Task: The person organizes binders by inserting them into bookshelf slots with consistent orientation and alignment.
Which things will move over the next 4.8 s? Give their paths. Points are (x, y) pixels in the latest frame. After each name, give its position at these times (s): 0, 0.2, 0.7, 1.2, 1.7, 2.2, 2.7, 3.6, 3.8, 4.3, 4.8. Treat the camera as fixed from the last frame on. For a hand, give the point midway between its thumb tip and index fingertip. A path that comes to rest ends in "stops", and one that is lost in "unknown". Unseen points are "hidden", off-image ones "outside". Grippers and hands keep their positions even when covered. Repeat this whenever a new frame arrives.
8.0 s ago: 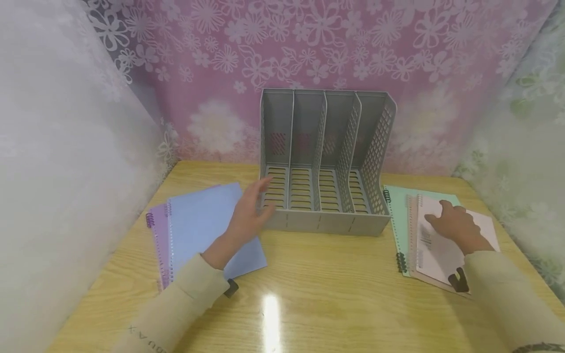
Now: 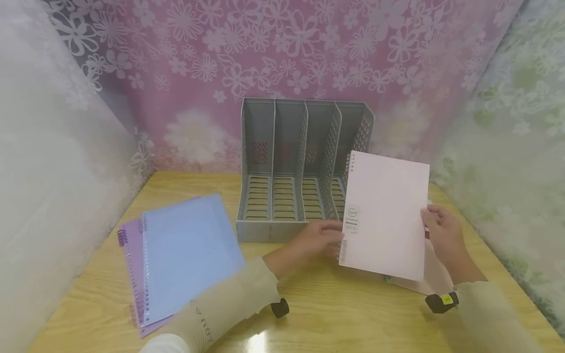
pale pink spiral notebook: (386, 216) (374, 217) (352, 215) (327, 219) (311, 224) (297, 232) (294, 229) (278, 213) (273, 206) (259, 193) (235, 171)
left hand: (350, 231) (340, 232) (317, 230) (293, 236) (279, 232) (271, 228) (269, 227) (253, 214) (248, 209) (237, 198) (219, 185)
right hand: (427, 209) (416, 208) (393, 206) (370, 206) (353, 210) (340, 216) (338, 216) (353, 205) (352, 206) (358, 210) (358, 208)

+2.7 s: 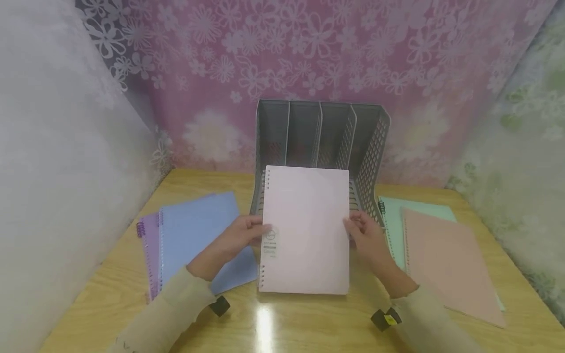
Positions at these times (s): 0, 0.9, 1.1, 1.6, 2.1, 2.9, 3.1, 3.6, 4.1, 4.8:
pale pink spiral notebook: (305, 229) (289, 207) (284, 199) (274, 184) (253, 164) (249, 137) (248, 135) (262, 132) (280, 141) (289, 152)
left hand: (281, 226) (265, 212) (261, 208) (250, 196) (233, 183) (234, 167) (229, 165) (240, 170) (261, 169) (281, 173)
right hand: (350, 218) (366, 207) (365, 209) (370, 212) stops

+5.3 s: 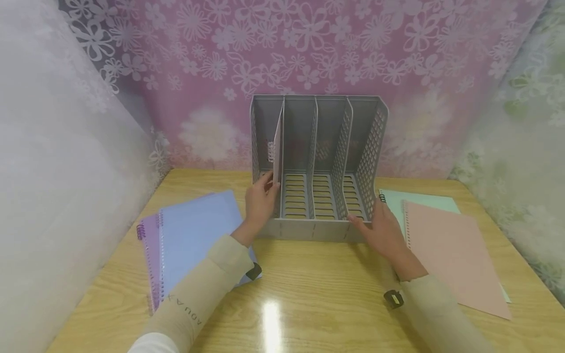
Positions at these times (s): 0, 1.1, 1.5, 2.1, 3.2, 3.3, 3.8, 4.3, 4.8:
pale pink spiral notebook: (277, 157) (281, 156) (263, 158) stops
left hand: (284, 176) (290, 180) (286, 175) (280, 164) (281, 164) (285, 167) (312, 186) (350, 209) (381, 230)
right hand: (370, 205) (371, 206) (371, 206) (371, 203) (414, 205) (418, 206) (434, 214) (443, 216) (454, 220)

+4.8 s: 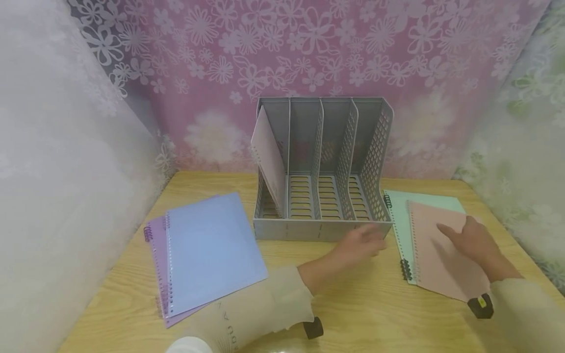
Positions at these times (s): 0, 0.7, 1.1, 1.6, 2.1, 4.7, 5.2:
peach spiral notebook: (450, 252) (450, 252) (450, 252) (450, 252) (450, 252) (454, 250) (453, 239)
left hand: (388, 230) (419, 244) (422, 243) (427, 247) (424, 242) (424, 232) (428, 230)
right hand: (460, 220) (466, 236) (469, 238) (479, 242) (480, 242) unknown

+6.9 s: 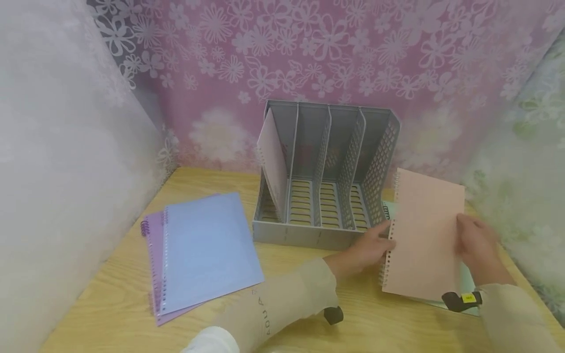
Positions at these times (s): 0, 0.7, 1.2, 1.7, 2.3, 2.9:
peach spiral notebook: (425, 235) (389, 220) (355, 217) (325, 218) (308, 220) (303, 218)
left hand: (399, 228) (359, 217) (321, 213) (295, 213) (281, 222) (276, 220)

